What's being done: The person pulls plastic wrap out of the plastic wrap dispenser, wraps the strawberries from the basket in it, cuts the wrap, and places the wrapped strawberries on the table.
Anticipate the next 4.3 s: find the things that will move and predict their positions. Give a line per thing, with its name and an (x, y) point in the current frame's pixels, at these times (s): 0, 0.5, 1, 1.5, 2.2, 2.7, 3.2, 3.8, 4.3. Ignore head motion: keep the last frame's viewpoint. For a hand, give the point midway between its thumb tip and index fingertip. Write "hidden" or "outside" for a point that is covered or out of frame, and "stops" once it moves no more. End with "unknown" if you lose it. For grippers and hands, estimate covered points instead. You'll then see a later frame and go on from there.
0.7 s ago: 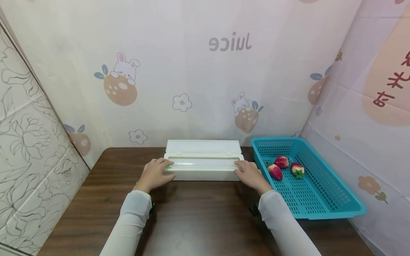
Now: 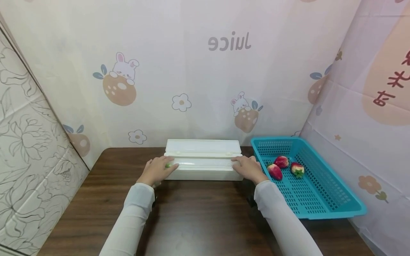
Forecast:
left hand: (182, 162) (181, 164) (177, 164) (174, 165) (192, 162) (194, 164) (193, 165) (185, 167) (184, 163)

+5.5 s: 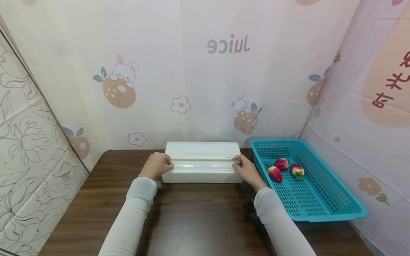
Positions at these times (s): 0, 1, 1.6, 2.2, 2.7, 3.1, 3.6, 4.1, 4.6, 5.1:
left hand: (176, 167) (180, 164) (176, 163) (168, 163) (169, 169) (170, 169) (170, 169) (170, 168) (172, 163) (181, 161)
right hand: (240, 162) (241, 161) (241, 161) (228, 157) (178, 169) (181, 169) (218, 169) (241, 170) (244, 160) (240, 159)

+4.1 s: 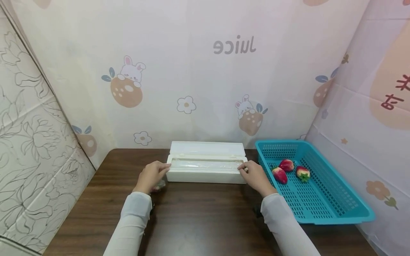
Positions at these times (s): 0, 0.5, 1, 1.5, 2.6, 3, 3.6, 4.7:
sheet of clear plastic wrap: (206, 167) (206, 167) (208, 165) (208, 163) (208, 158) (209, 155) (209, 151) (211, 141)
left hand: (175, 167) (177, 162) (185, 160) (184, 161) (182, 153) (181, 148) (180, 139) (178, 118)
right hand: (246, 170) (248, 160) (245, 160) (245, 160) (248, 152) (250, 147) (255, 138) (262, 118)

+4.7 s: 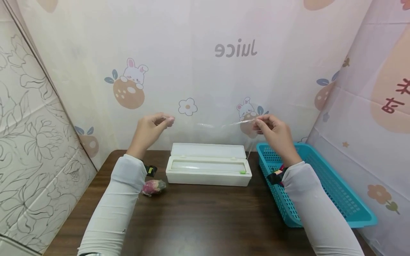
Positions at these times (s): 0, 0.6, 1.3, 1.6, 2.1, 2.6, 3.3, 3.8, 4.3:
sheet of clear plastic wrap: (211, 142) (213, 134) (214, 134) (215, 136) (216, 149) (214, 171) (207, 199) (207, 207) (208, 211)
left hand: (179, 119) (177, 104) (174, 106) (172, 112) (169, 137) (174, 161) (181, 208) (173, 232) (179, 220)
right hand: (263, 120) (268, 106) (276, 107) (279, 112) (285, 133) (272, 160) (253, 210) (255, 231) (250, 227)

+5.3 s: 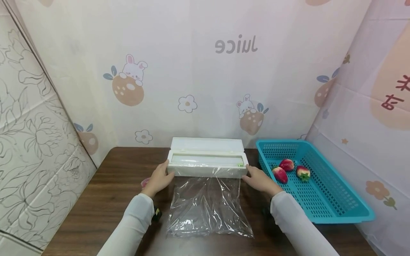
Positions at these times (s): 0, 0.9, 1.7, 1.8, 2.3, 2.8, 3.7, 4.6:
red strawberry: (280, 175) (280, 175) (278, 172) (278, 174) (283, 167) (264, 162) (206, 211) (207, 213)
left hand: (175, 166) (182, 178) (185, 191) (185, 191) (184, 192) (185, 194) (191, 198) (197, 233)

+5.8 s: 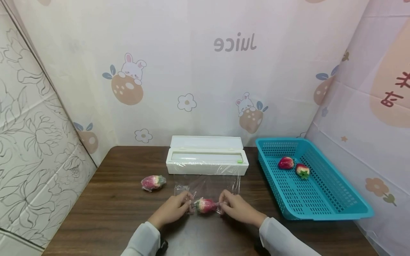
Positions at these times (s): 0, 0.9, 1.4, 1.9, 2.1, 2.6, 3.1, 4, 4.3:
sheet of clear plastic wrap: (207, 193) (208, 187) (206, 180) (205, 179) (205, 179) (211, 180) stops
red strawberry: (205, 206) (205, 198) (204, 186) (205, 180) stops
left hand: (198, 203) (202, 201) (199, 190) (196, 179) (196, 177) (210, 180) (197, 168) (177, 160) (181, 160)
right hand: (226, 205) (219, 202) (219, 187) (224, 184) (225, 182) (225, 181) (230, 176) (249, 160) (245, 161)

